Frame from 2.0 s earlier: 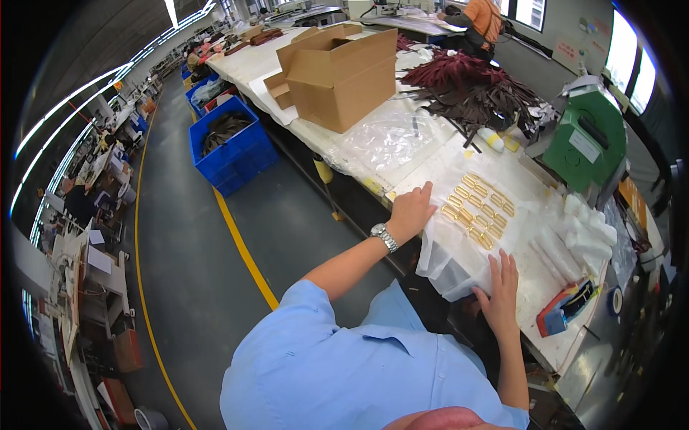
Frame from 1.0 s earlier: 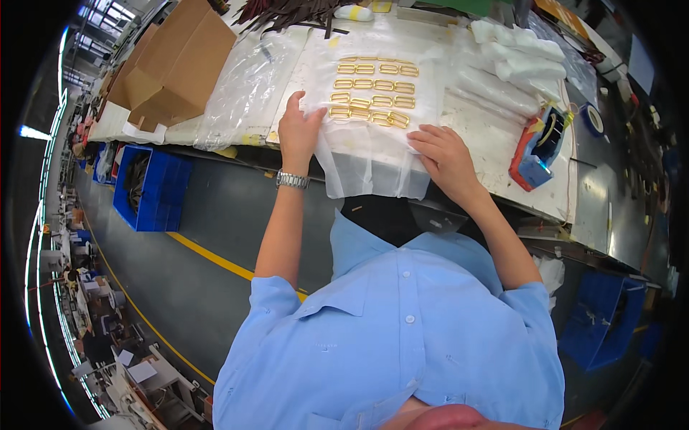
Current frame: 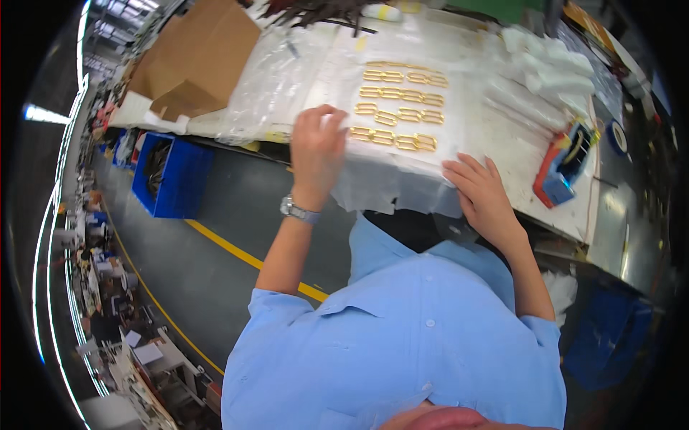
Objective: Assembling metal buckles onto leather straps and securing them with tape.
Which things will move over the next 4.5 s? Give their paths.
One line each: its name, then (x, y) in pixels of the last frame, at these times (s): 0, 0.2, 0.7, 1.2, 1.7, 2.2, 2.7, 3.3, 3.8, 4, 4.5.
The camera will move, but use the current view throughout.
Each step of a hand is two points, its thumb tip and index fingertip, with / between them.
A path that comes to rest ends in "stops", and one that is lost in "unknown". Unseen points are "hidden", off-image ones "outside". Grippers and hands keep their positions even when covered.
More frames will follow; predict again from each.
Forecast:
gold metal buckle: (426, 143) (426, 143) (436, 133) (473, 180) (470, 230) (500, 240) (528, 241) (557, 206) (558, 205) (556, 205) (553, 225)
blue tape strip: hidden hidden hidden hidden hidden hidden (567, 186) (567, 186) (570, 183) (573, 189) (544, 215)
left hand: (350, 132)/(350, 116) (417, 150)/(418, 144) (425, 137)/(421, 135) (460, 170)/(460, 170) (464, 227)/(462, 222) (493, 239)/(491, 235) (495, 237)/(499, 236) (536, 206)/(540, 200) (538, 207)/(540, 200) (534, 208)/(537, 201) (522, 216)/(521, 215)
right hand: (466, 193)/(450, 175) (471, 199)/(453, 177) (462, 214)/(449, 178) (466, 219)/(461, 188) (472, 225)/(462, 225) (496, 231)/(488, 233) (566, 252)/(559, 244) (574, 185)/(559, 186) (560, 180)/(557, 182) (562, 191)/(559, 192) (514, 240)/(509, 241)

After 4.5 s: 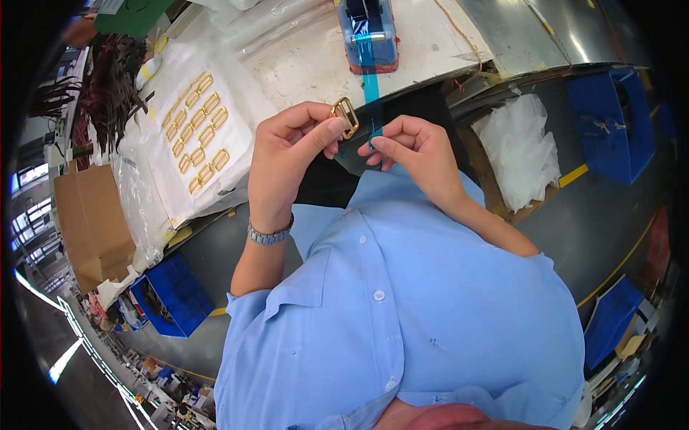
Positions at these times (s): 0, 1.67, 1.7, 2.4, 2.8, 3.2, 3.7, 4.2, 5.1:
gold metal buckle: (344, 117) (371, 131) (371, 130) (378, 132) (379, 130) (377, 121) (382, 110) (369, 98) (363, 94)
blue tape strip: (371, 91) (371, 94) (371, 93) (371, 90) (371, 87) (373, 84) (375, 79) (368, 72) (363, 65)
left hand: (340, 122)/(344, 120) (371, 137)/(372, 140) (371, 137)/(372, 140) (369, 128)/(376, 127) (370, 125)/(379, 133) (372, 115)/(381, 125) (374, 122)/(380, 134) (369, 112)/(370, 111) (361, 90)/(363, 105)
right hand: (377, 140)/(376, 144) (373, 155)/(364, 139) (373, 154)/(363, 139) (385, 147)/(370, 141) (384, 149)/(378, 152) (378, 136)/(377, 106) (377, 128)/(371, 103) (376, 113)/(363, 112) (369, 119)/(355, 82)

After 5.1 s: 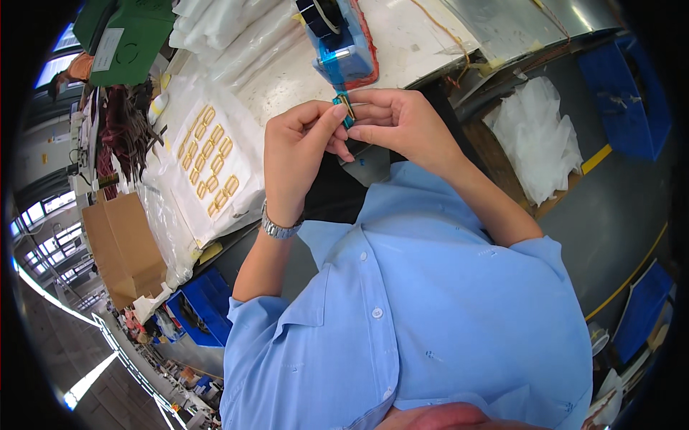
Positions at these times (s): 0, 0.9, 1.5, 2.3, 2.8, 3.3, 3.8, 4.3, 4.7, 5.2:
gold metal buckle: (344, 110) (339, 96) (346, 92) (346, 148) (299, 106) (294, 104) (285, 113) stops
blue tape strip: (337, 82) (333, 69) (337, 65) hidden hidden hidden (341, 55) (342, 41) (367, 97) (370, 100)
left hand: (341, 107)/(348, 120) (336, 78)/(332, 101) (342, 109)/(343, 79) (351, 165)/(340, 145) (315, 120)/(298, 113) (300, 108)/(290, 94) (339, 81)/(325, 62) (342, 72)/(326, 57) (334, 72)/(323, 54) (216, 166)/(213, 162)
right hand: (354, 133)/(339, 98) (340, 112)/(335, 86) (341, 96)/(335, 83) (367, 151)/(349, 125) (352, 118)/(331, 85) (441, 45)/(427, 25) (343, 35)/(356, 53) (344, 50)/(350, 48) (374, 137)/(381, 141) (376, 139)/(377, 144)

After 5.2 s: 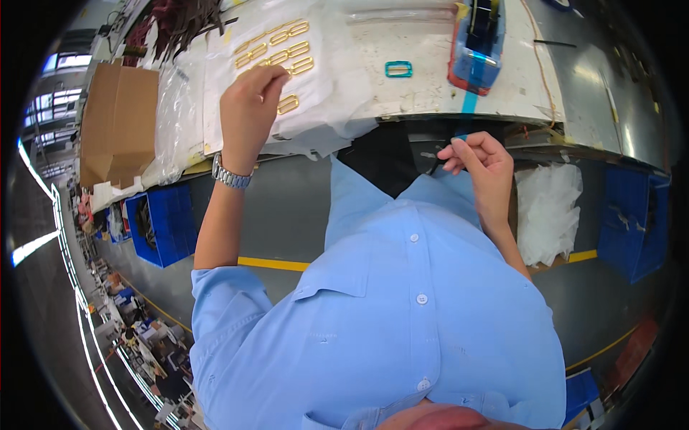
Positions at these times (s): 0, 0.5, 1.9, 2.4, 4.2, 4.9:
gold metal buckle: (287, 104) hidden (456, 144) (446, 135) (456, 132) (455, 123)
blue tape strip: (468, 107) (477, 107) (479, 116) (460, 102) (464, 99) (463, 94)
left hand: (286, 80)/(285, 75) (295, 108)/(293, 106) (458, 136)/(455, 145) (444, 128)/(439, 135) (446, 117)/(448, 121) (448, 119)/(450, 132)
right hand: (457, 141)/(453, 146) (469, 132)/(468, 136) (470, 147)/(465, 135) (454, 149)/(446, 138) (458, 149)/(446, 135) (451, 149)/(447, 143)

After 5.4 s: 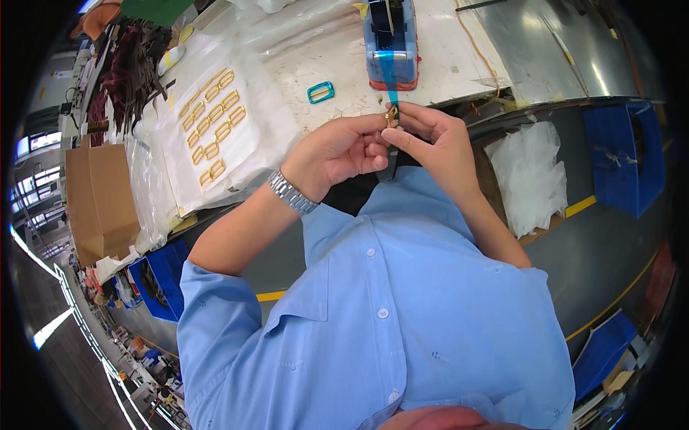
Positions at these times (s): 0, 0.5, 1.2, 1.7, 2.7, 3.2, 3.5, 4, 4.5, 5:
gold metal buckle: (392, 115) (391, 101) (381, 90) (382, 82) (394, 118) (357, 118) (320, 88) stops
blue tape strip: (391, 86) (390, 79) (385, 71) (386, 65) (386, 54) (386, 54) (386, 54) (388, 54) (391, 106) (390, 112)
left hand: (386, 119)/(393, 127) (382, 119)/(387, 115) (381, 80)/(375, 97) (367, 98)/(367, 76) (377, 142)/(386, 117) (343, 135)/(346, 108) (315, 100)/(312, 81) (319, 92)/(316, 70) (346, 90)/(350, 71) (336, 104)/(345, 90)
right hand: (390, 133)/(388, 105) (393, 115)/(382, 112) (379, 109)/(376, 73) (380, 98)/(375, 71) (382, 129)/(379, 111) (349, 136)/(354, 103) (413, 90)/(411, 61) (389, 45)/(397, 56) (393, 150)/(391, 155) (393, 164)/(391, 167)

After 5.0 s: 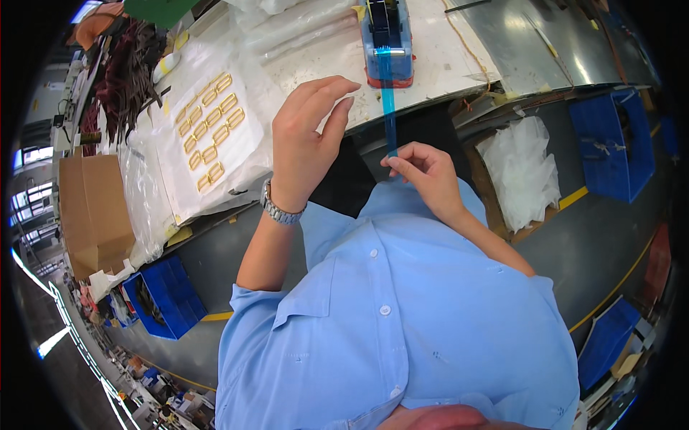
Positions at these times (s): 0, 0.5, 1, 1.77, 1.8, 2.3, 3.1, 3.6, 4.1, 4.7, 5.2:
gold metal buckle: (215, 172) (215, 172) (257, 170) (365, 169) (372, 168) (353, 167) (369, 166) (358, 145) (373, 140) (387, 148) (376, 141)
blue tape strip: (389, 111) (400, 110) (405, 102) (381, 108) (379, 105) (391, 99) (393, 103) (391, 106) (391, 107) (392, 111) (395, 113)
left hand: (340, 100)/(349, 86) (211, 167)/(210, 162) (230, 168)/(225, 164) (348, 163)/(352, 165) (359, 166)/(362, 167) (343, 165)/(347, 166) (359, 166)/(365, 165) (348, 144)/(355, 141) (358, 136)/(368, 135) (380, 142)/(381, 144) (365, 132)/(371, 136)
right hand: (393, 161)/(392, 164) (399, 155)/(397, 161) (405, 145)/(400, 143) (389, 167)/(379, 161) (390, 169)/(379, 163) (426, 107)/(425, 92) (400, 131)/(396, 127) (395, 146)/(389, 148) (399, 149)/(386, 152) (398, 158)/(387, 163) (405, 153)/(389, 149)

